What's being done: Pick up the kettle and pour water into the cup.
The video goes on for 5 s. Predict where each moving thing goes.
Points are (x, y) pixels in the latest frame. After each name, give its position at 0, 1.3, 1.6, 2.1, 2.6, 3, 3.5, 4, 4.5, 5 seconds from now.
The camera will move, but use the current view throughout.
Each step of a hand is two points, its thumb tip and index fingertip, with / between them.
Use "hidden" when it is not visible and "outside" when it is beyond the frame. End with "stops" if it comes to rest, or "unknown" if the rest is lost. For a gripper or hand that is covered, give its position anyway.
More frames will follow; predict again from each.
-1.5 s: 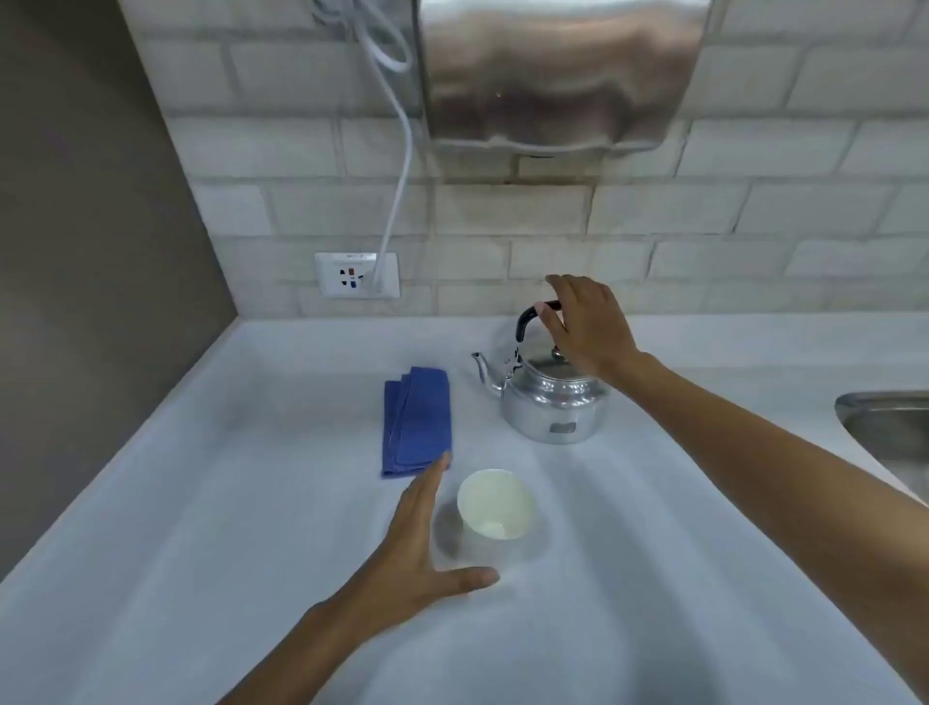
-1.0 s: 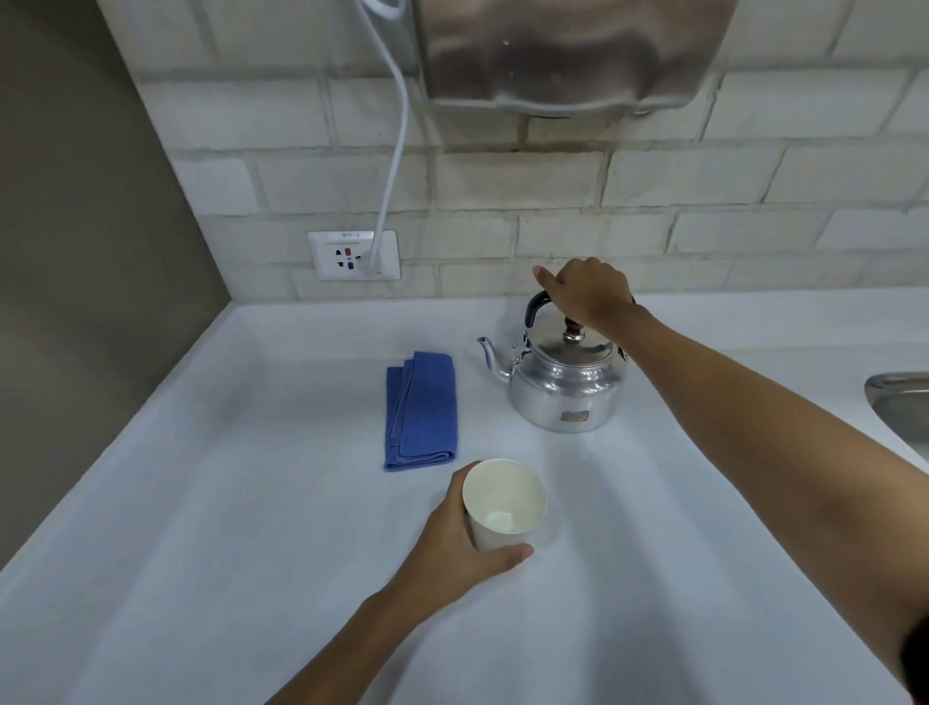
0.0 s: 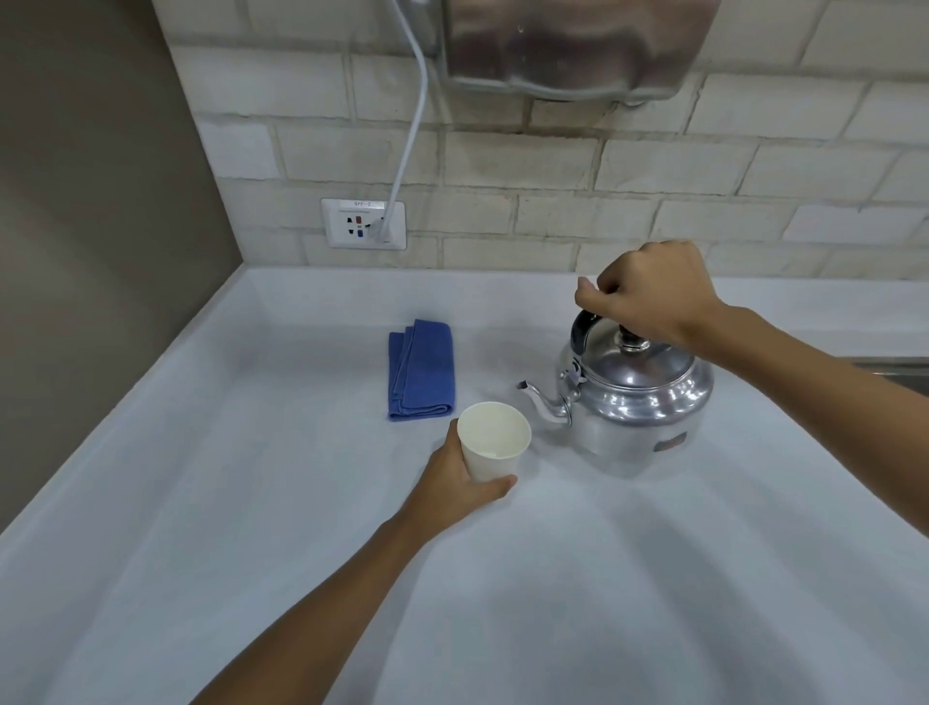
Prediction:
silver kettle with black handle: (634, 395) (635, 365) (633, 363) (637, 360) (643, 359) (647, 360) (654, 360) stops
right hand: (586, 279)/(637, 298) (548, 279)/(611, 289) (542, 276)/(606, 287) (542, 274)/(605, 283) (546, 272)/(610, 282) (552, 273)/(615, 281) (561, 269)/(621, 275) stops

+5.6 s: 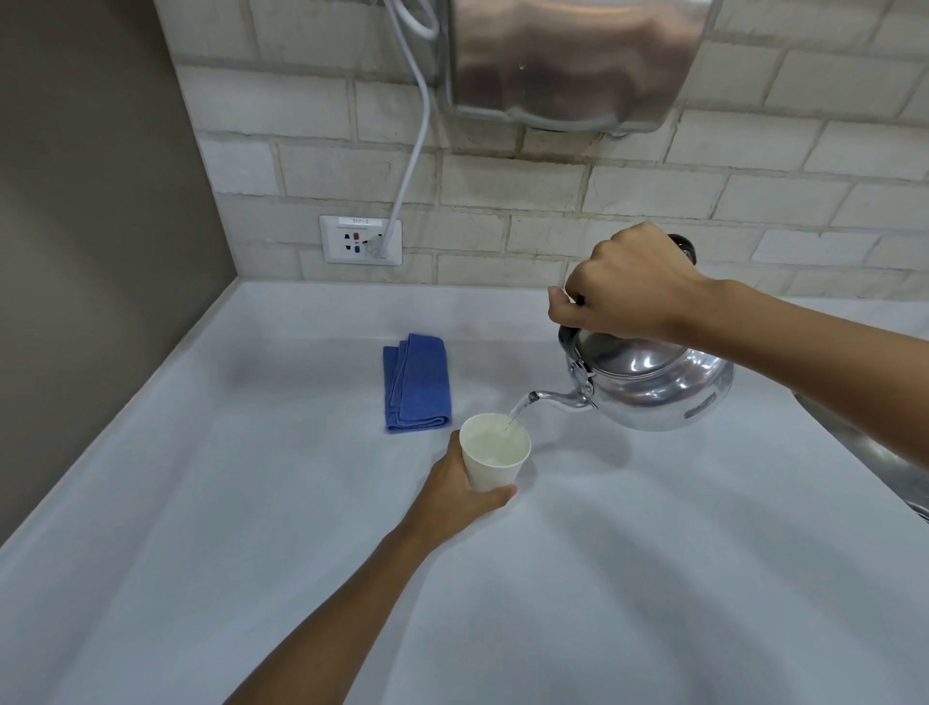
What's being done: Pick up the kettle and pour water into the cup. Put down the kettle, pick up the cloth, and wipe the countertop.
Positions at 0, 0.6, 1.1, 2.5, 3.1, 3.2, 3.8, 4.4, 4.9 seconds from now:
silver kettle with black handle: (652, 371) (650, 372) (637, 388) (567, 363) stops
folded blue cloth: (418, 384) (418, 384) (418, 384) (418, 384) (418, 384) (418, 384) (419, 382) (451, 430) (438, 413)
left hand: (519, 487)/(482, 426) (518, 487)/(485, 427) (518, 488)/(483, 427) (521, 489)/(489, 431) (519, 493)/(493, 430) (504, 508)/(491, 432) (423, 374)/(404, 348) (465, 438)/(471, 395) (452, 417)/(455, 382)
right hand: (564, 285)/(619, 292) (559, 283)/(617, 292) (570, 292)/(625, 310) (559, 269)/(582, 284) (554, 268)/(569, 259) (558, 319)/(569, 304) (565, 486)/(585, 445) (557, 486)/(579, 444) (557, 489)/(579, 448)

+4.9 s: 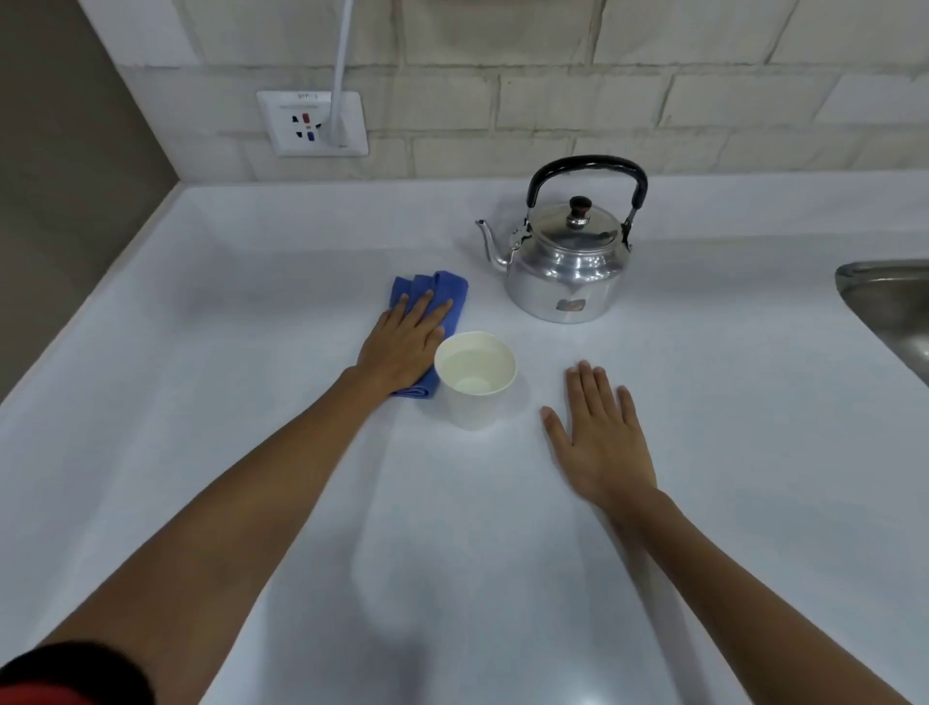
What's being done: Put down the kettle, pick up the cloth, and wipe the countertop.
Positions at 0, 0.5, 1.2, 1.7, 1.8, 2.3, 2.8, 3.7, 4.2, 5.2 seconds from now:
folded blue cloth: (422, 331) (336, 413) (314, 491) (413, 551) (451, 560) (500, 560) (497, 572) (603, 491) (637, 416) (531, 376)
left hand: (438, 336)/(440, 296) (350, 401)/(343, 362) (339, 469)/(321, 422) (444, 525)/(428, 465) (476, 539)/(468, 477) (535, 564)/(519, 521) (392, 457)/(374, 405) (389, 470)/(369, 412) (387, 471)/(372, 408) (396, 451)/(380, 427)
right hand: (550, 412)/(578, 366) (551, 414)/(576, 369) (551, 416)/(578, 371) (551, 415)/(578, 371) (552, 416)/(577, 371) (551, 415)/(578, 370) (483, 490)/(518, 430) (562, 460)/(570, 410) (604, 385)/(607, 345) (497, 360)/(483, 319)

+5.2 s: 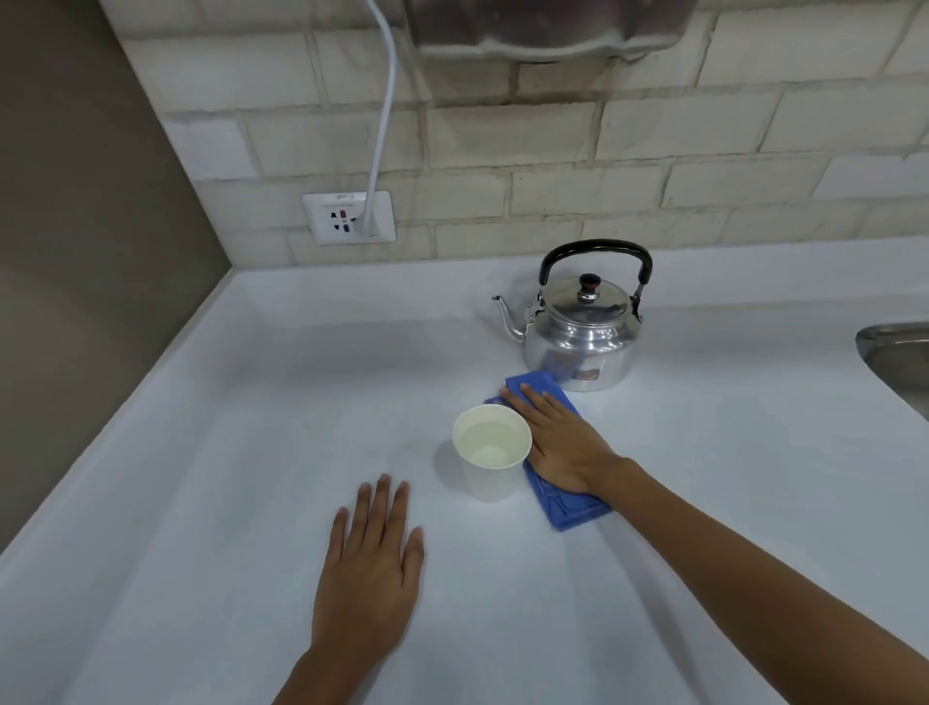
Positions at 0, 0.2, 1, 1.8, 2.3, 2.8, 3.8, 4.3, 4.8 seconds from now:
folded blue cloth: (549, 446) (588, 495) (672, 557) (563, 629) (555, 631) (373, 621) (424, 445) (427, 400) (433, 373)
left hand: (415, 523)/(401, 497) (417, 534)/(399, 479) (413, 542)/(395, 479) (445, 551)/(425, 490) (599, 604)/(570, 529) (400, 586)/(389, 535) (451, 431)/(453, 395) (449, 386)/(455, 357) (453, 358)/(452, 332)
right hand: (515, 429)/(501, 389) (546, 480)/(527, 437) (640, 521)/(629, 467) (623, 494)/(619, 452) (607, 459)/(611, 425) (600, 463)/(604, 423) (600, 464)/(603, 422) (598, 462)/(605, 416) (597, 461)/(607, 414)

